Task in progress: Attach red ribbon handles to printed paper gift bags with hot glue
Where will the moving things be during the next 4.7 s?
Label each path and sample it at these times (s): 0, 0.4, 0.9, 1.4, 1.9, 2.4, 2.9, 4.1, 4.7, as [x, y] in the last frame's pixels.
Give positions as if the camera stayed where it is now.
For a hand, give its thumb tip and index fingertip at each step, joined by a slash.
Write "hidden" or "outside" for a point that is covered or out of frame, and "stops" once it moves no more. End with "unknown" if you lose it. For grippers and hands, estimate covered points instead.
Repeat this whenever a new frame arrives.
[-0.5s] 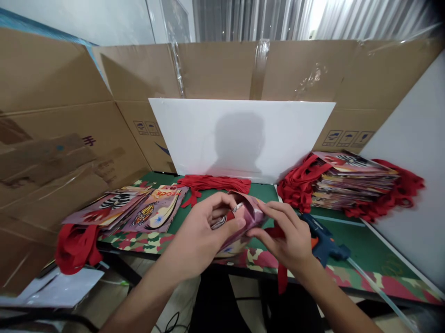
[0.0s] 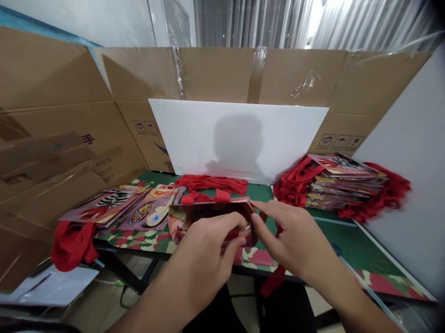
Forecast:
printed paper gift bag: [209, 215] [210, 220] [219, 223] [234, 213] [248, 225] [249, 237] [241, 237] [243, 236] [244, 233]
red ribbon handle: [275, 277] [272, 280] [265, 278] [285, 262] [300, 277] [268, 267] [279, 276] [273, 276] [283, 272]
left hand: [243, 236]/[248, 243] [239, 238]/[242, 242] [245, 249]/[249, 233] [229, 223]/[229, 222] [241, 226]/[232, 223] [256, 259]/[239, 243] [259, 268]/[240, 250] [263, 270]/[247, 251] [263, 266]/[249, 247]
right hand: [254, 216]/[245, 208] [260, 213]/[249, 205] [266, 210]/[257, 203] [270, 214]/[267, 215] [275, 236]/[286, 250] [264, 255]/[258, 257] [268, 266]/[264, 266] [270, 262]/[268, 278] [267, 262]/[265, 266]

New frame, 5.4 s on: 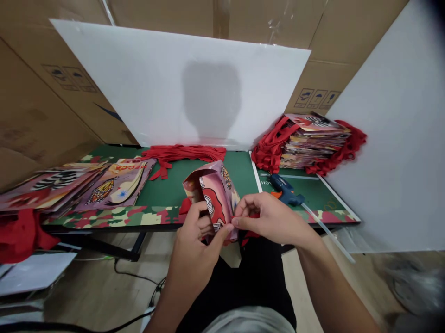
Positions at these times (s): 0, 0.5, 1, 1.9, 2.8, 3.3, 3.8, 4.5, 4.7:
printed paper gift bag: [213, 197] [214, 195] [209, 193] [207, 193] [200, 188] [208, 188] [204, 192] [195, 195] [197, 195]
red ribbon handle: [249, 231] [248, 235] [244, 239] [242, 223] [288, 229] [246, 283] [224, 226] [225, 236] [224, 234]
left hand: [232, 222]/[217, 211] [232, 220]/[218, 208] [228, 220]/[218, 208] [227, 218]/[211, 205] [201, 210]/[185, 199] [216, 212]/[201, 188] [214, 204]/[203, 189] [212, 215]/[201, 203] [213, 216]/[202, 202]
right hand: [233, 221]/[237, 223] [238, 219]/[237, 222] [232, 218]/[232, 224] [225, 215]/[230, 213] unknown

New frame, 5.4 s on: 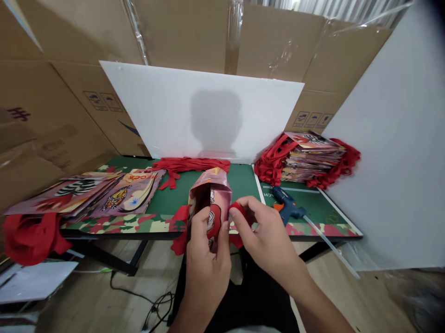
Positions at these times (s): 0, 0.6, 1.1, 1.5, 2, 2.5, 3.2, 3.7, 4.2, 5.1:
red ribbon handle: [238, 235] [244, 248] [246, 249] [251, 249] [249, 246] [253, 249] [247, 244] [256, 250] [260, 252] [254, 250]
left hand: [223, 221]/[216, 210] [225, 224]/[220, 210] [225, 222]/[218, 209] [226, 224]/[219, 209] [226, 223]/[216, 210] [228, 223]/[217, 212] [230, 224]/[216, 212] stops
right hand: [234, 209]/[233, 216] [235, 211]/[236, 224] [233, 207]/[231, 217] [235, 206]/[235, 219] [242, 206]/[236, 208] [249, 206]/[247, 197] [243, 211]/[243, 204] [239, 209]/[241, 211] [241, 212]/[242, 218] [240, 209]/[242, 199]

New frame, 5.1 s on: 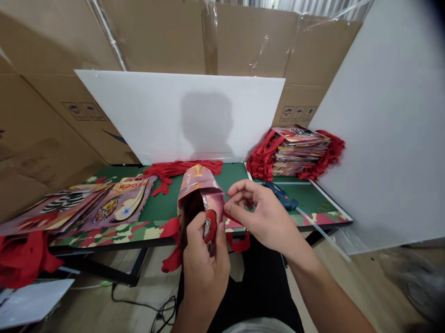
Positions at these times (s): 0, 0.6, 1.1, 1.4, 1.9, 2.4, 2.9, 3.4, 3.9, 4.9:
printed paper gift bag: [202, 201] [204, 200] [206, 205] [208, 205] [207, 206] [211, 205] [215, 190] stops
red ribbon handle: [241, 245] [239, 237] [236, 238] [239, 242] [237, 239] [241, 246] [240, 233] [222, 224] [227, 235] [234, 232]
left hand: [220, 225]/[209, 213] [220, 224]/[209, 211] [219, 220]/[211, 206] [221, 221]/[213, 207] [222, 220]/[214, 205] [222, 220]/[216, 206] [224, 203]/[224, 189] [223, 205]/[231, 207] [215, 217]/[225, 210] [215, 224]/[218, 216]
right hand: [226, 207]/[227, 198] [219, 208]/[233, 197] [218, 208]/[229, 203] [224, 204]/[230, 199] [223, 203]/[233, 197] [228, 207]/[232, 199] [229, 193]/[239, 186] [234, 205]/[230, 200] [232, 213]/[228, 211] [229, 209]/[224, 207]

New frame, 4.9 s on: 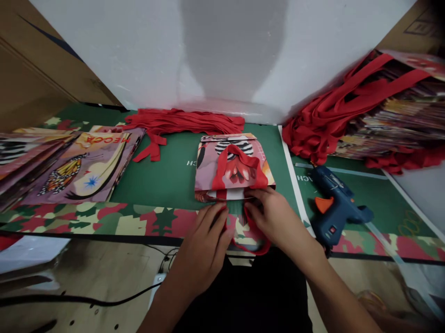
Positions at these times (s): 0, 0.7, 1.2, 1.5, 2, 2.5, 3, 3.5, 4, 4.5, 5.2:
red ribbon handle: [256, 248] [246, 263] [248, 263] [247, 263] [245, 266] [247, 262] [247, 267] [247, 266] [246, 266] [246, 268] [241, 265]
blue hot glue gun: [338, 205] [338, 205] [338, 205] [338, 205] [338, 205] [338, 205] [343, 201] [372, 217] [339, 235] [344, 228] [294, 158]
left hand: [226, 231]/[232, 213] [226, 230]/[231, 215] [223, 224]/[228, 204] [224, 214]/[227, 201] [223, 215]/[229, 203] [220, 211]/[227, 201] [227, 213]/[228, 199] [221, 210]/[227, 199] [225, 202]/[228, 203] [228, 197]/[215, 180] [228, 196]/[207, 168]
right hand: [249, 202]/[242, 197] [252, 204]/[243, 197] [252, 203]/[241, 197] [250, 204]/[239, 198] [249, 205]/[239, 194] [342, 231]/[345, 246] [338, 212]/[339, 221] [375, 239]/[349, 225] [324, 255]/[307, 240] [335, 253]/[309, 231] [279, 170]/[289, 183]

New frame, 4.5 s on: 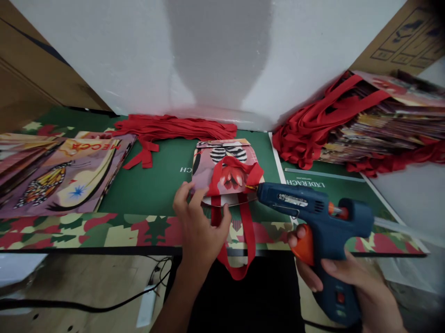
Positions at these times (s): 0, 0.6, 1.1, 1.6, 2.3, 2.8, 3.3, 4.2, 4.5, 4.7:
red ribbon handle: [240, 272] [235, 270] [232, 273] [232, 272] [231, 273] stops
blue hot glue gun: [327, 228] [281, 166] [313, 163] [295, 197] [276, 233] [276, 234] [266, 232] [250, 229] [248, 227] [246, 229]
left hand: [221, 203]/[210, 187] [221, 202]/[201, 176] [221, 201]/[201, 176] [222, 202]/[202, 176] [223, 206]/[205, 180] [211, 203]/[201, 174] [213, 207]/[200, 173] [208, 207]/[198, 173] stops
right hand: [319, 253]/[298, 233] [269, 177]/[278, 189] [300, 185]/[308, 188] unknown

